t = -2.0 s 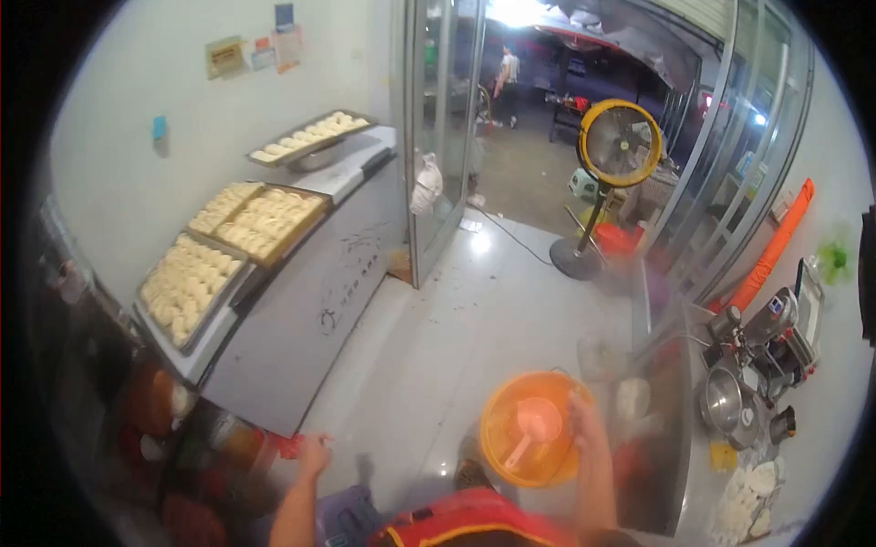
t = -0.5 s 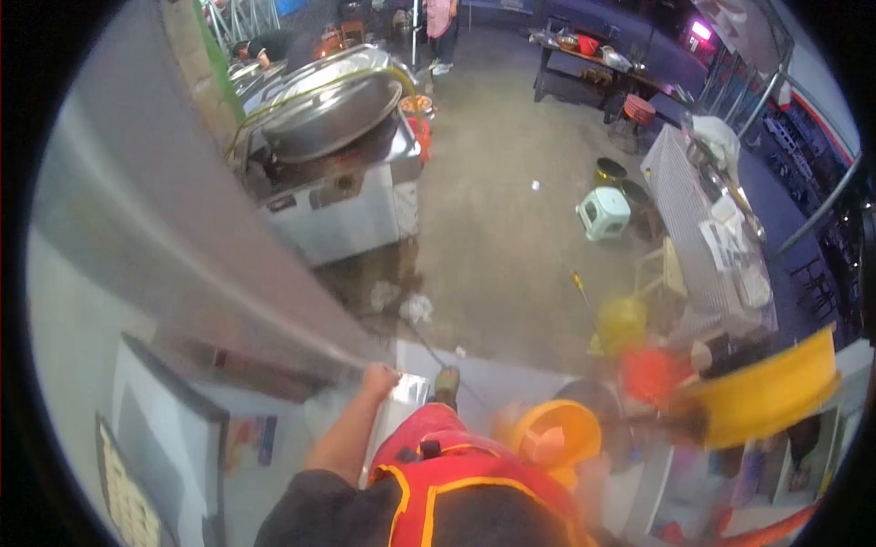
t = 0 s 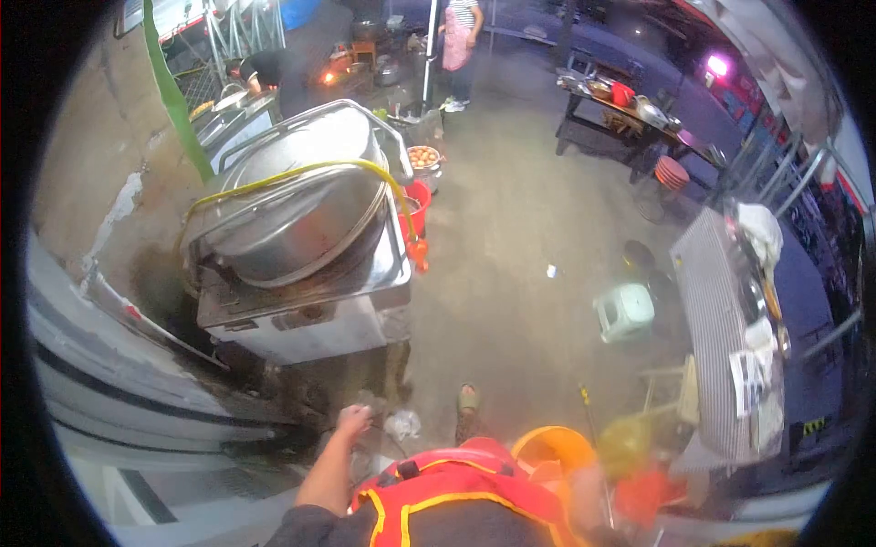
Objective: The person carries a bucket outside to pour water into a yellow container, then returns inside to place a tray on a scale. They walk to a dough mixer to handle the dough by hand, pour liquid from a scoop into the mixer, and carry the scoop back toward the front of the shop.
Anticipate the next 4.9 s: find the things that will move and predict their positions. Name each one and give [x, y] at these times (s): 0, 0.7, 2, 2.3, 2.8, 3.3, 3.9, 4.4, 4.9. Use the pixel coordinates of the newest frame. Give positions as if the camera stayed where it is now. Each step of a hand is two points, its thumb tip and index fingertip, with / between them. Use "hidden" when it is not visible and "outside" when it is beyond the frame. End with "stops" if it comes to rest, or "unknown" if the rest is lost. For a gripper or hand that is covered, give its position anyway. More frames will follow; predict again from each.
orange plastic bucket: [552, 462] [514, 227] [452, 150] hidden hidden hidden hidden hidden hidden
left hand: [369, 412]/[369, 420] [407, 344]/[409, 352] [529, 294]/[532, 302] [550, 338]/[557, 341] [508, 435]/[509, 433] [554, 490]/[557, 486] unknown
right hand: [592, 470]/[585, 469] [536, 214]/[534, 218] [454, 160]/[448, 156] [449, 216]/[448, 218] [405, 350]/[409, 352] outside outside unknown

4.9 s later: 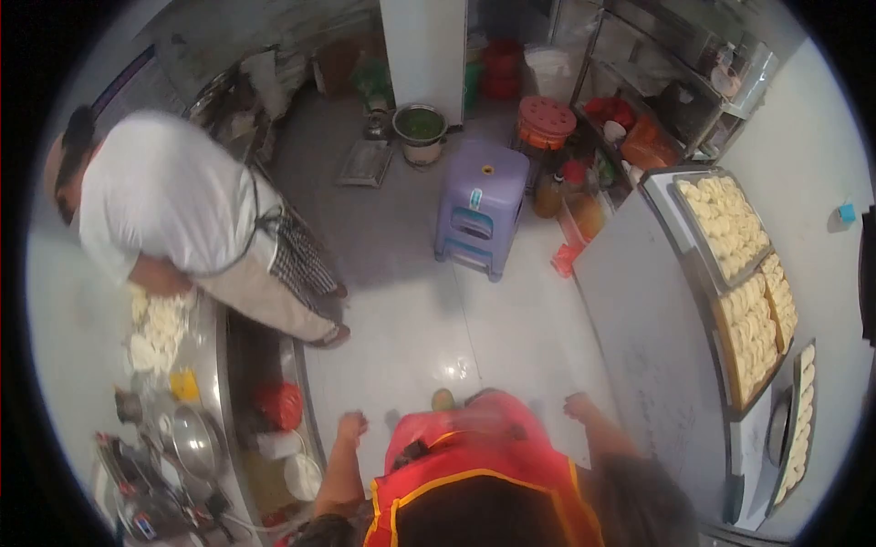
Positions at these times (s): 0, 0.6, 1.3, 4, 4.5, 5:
stack of purple plastic stools: [482, 202] [482, 202] [481, 231] hidden [567, 325] [567, 325]
digital scale with steel tray and green display: [365, 163] [365, 163] [365, 163] [365, 163] [362, 164] [363, 180]
left hand: [364, 419]/[365, 419] [415, 212]/[408, 214] [473, 183]/[462, 190] [332, 136]/[333, 140] [348, 144]/[349, 146] [351, 149]/[351, 151]
right hand: [562, 408]/[563, 410] [529, 211]/[521, 216] [537, 226]/[528, 232] [355, 156]/[357, 158] [354, 175]/[350, 177] [367, 176]/[366, 181]

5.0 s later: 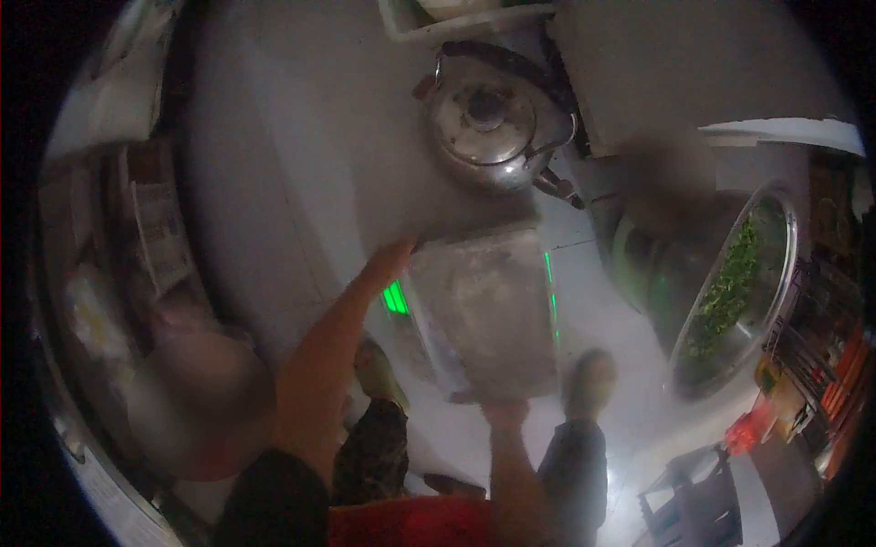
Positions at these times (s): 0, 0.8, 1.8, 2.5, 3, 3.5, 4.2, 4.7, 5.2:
digital scale with steel tray and green display: [479, 315] [445, 399] hidden hidden hidden hidden hidden hidden hidden
left hand: [413, 249]/[413, 238] [386, 374]/[411, 361] unknown
right hand: [512, 383]/[503, 370] [559, 427]/[538, 416] unknown

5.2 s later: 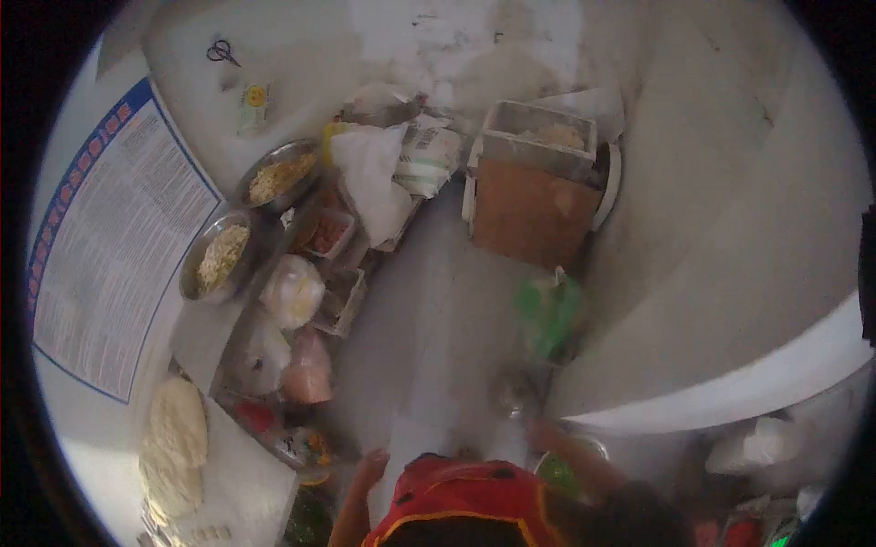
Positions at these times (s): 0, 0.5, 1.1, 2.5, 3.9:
left hand: [390, 458]/[384, 452] [384, 312]/[380, 307] [464, 195]/[462, 197] [556, 120]/[560, 115] [535, 135]/[542, 133]
right hand: [528, 441]/[528, 432] [517, 367]/[520, 366] [546, 279]/[548, 278] [531, 242]/[531, 247] [542, 228]/[540, 234]

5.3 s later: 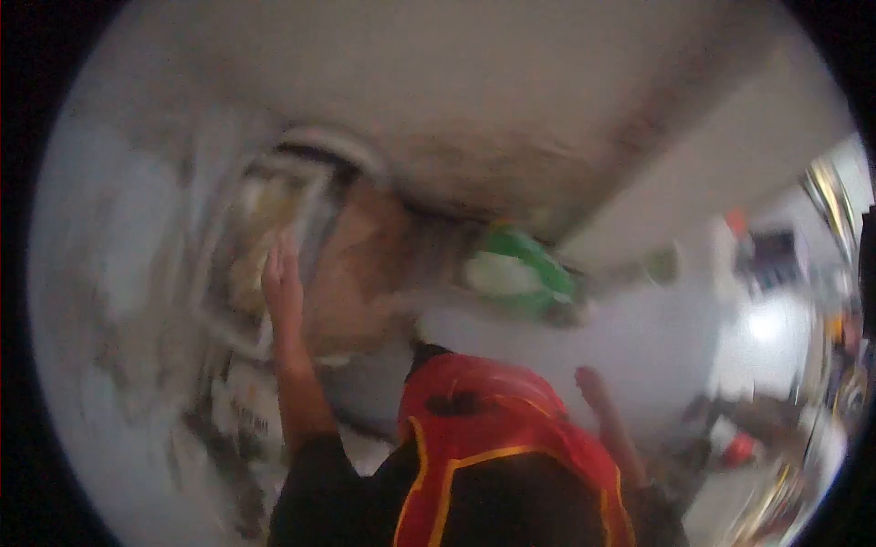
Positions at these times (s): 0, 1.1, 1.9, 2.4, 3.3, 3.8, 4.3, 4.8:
left hand: [288, 246]/[288, 235] [807, 336]/[809, 328] [834, 314]/[833, 309] [827, 317]/[825, 314] [853, 329]/[851, 328] [855, 325]/[853, 325] [848, 321]/[847, 320] [840, 330]/[839, 331]
right hand: [578, 375]/[576, 373] [787, 388]/[783, 388] [787, 402]/[785, 403] [801, 404]/[799, 404] [819, 385]/[817, 386] [838, 363]/[837, 364] [837, 372]/[836, 373] [850, 335]/[850, 335]

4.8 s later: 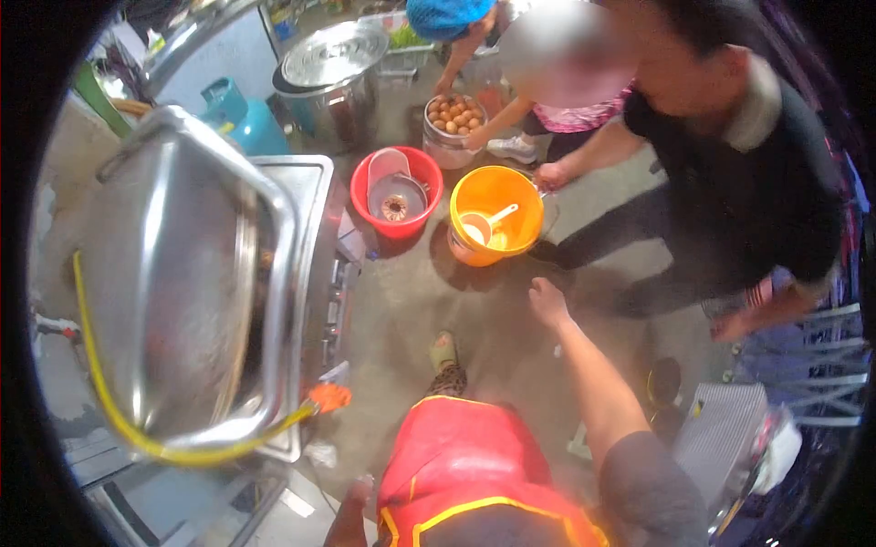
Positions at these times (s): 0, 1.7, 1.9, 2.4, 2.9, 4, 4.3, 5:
pale pink plastic water scoop: [474, 230] hidden [476, 208] [494, 191] [503, 184] [494, 179] [468, 214] [390, 470]

